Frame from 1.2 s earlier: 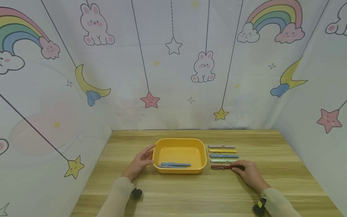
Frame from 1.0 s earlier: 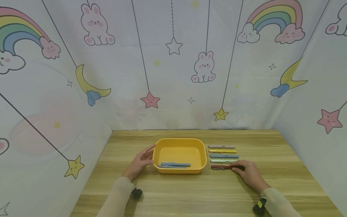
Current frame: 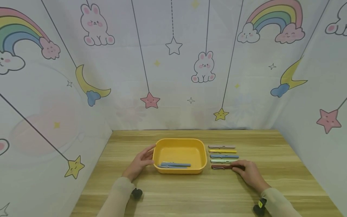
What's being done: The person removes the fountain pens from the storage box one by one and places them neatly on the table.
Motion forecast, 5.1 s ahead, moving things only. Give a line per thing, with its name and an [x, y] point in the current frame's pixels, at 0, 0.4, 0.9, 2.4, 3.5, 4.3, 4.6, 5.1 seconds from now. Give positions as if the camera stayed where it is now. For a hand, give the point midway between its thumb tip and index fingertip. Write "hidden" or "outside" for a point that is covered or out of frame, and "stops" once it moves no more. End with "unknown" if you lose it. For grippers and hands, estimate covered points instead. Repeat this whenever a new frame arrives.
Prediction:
right hand: [227, 165] [227, 162] [218, 153] [180, 151] [178, 162] [178, 162] [178, 161] [179, 158]

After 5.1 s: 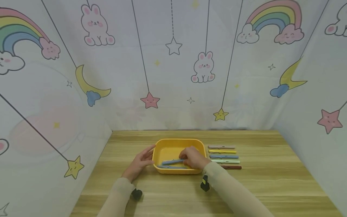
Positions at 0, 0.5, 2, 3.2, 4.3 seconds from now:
blue fountain pen: [176, 162] [178, 157] [183, 151] [195, 149] [215, 153]
right hand: [179, 159] [180, 155] [184, 151] [196, 147] [217, 151]

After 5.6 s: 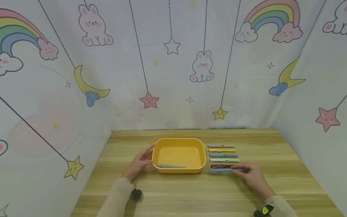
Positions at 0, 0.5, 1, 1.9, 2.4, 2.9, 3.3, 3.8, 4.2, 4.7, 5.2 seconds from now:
right hand: [228, 168] [228, 170] [227, 172] [228, 171] [228, 171] [229, 171] [229, 170] [221, 157] [208, 149] [191, 146] [178, 151]

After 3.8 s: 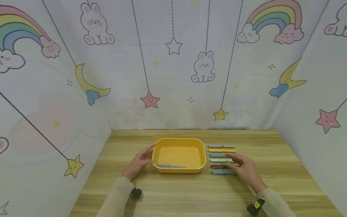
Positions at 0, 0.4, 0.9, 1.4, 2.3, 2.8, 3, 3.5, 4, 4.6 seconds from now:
right hand: [222, 157] [208, 150] [192, 146] [179, 151] [169, 162] [174, 163] [174, 163] [173, 163] [173, 163] [174, 160]

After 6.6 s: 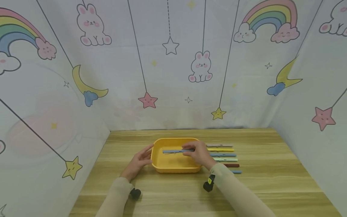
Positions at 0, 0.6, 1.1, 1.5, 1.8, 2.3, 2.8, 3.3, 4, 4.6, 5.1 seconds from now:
blue fountain pen: [179, 151] [186, 151] [191, 151] [197, 154] [203, 156] [213, 160] [221, 165] [223, 174] [224, 178] [222, 175] [221, 174]
right hand: [179, 149] [187, 149] [194, 150] [201, 154] [206, 155] [217, 159] [223, 166] [226, 174] [227, 178] stops

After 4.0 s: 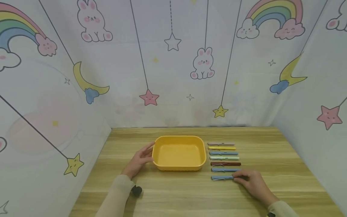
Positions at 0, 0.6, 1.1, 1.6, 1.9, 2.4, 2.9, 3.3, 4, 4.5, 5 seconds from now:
right hand: [229, 177] [228, 176] [229, 176] [230, 175] [226, 166] [206, 152] [189, 148] [180, 149] [174, 157] [173, 161] [178, 161]

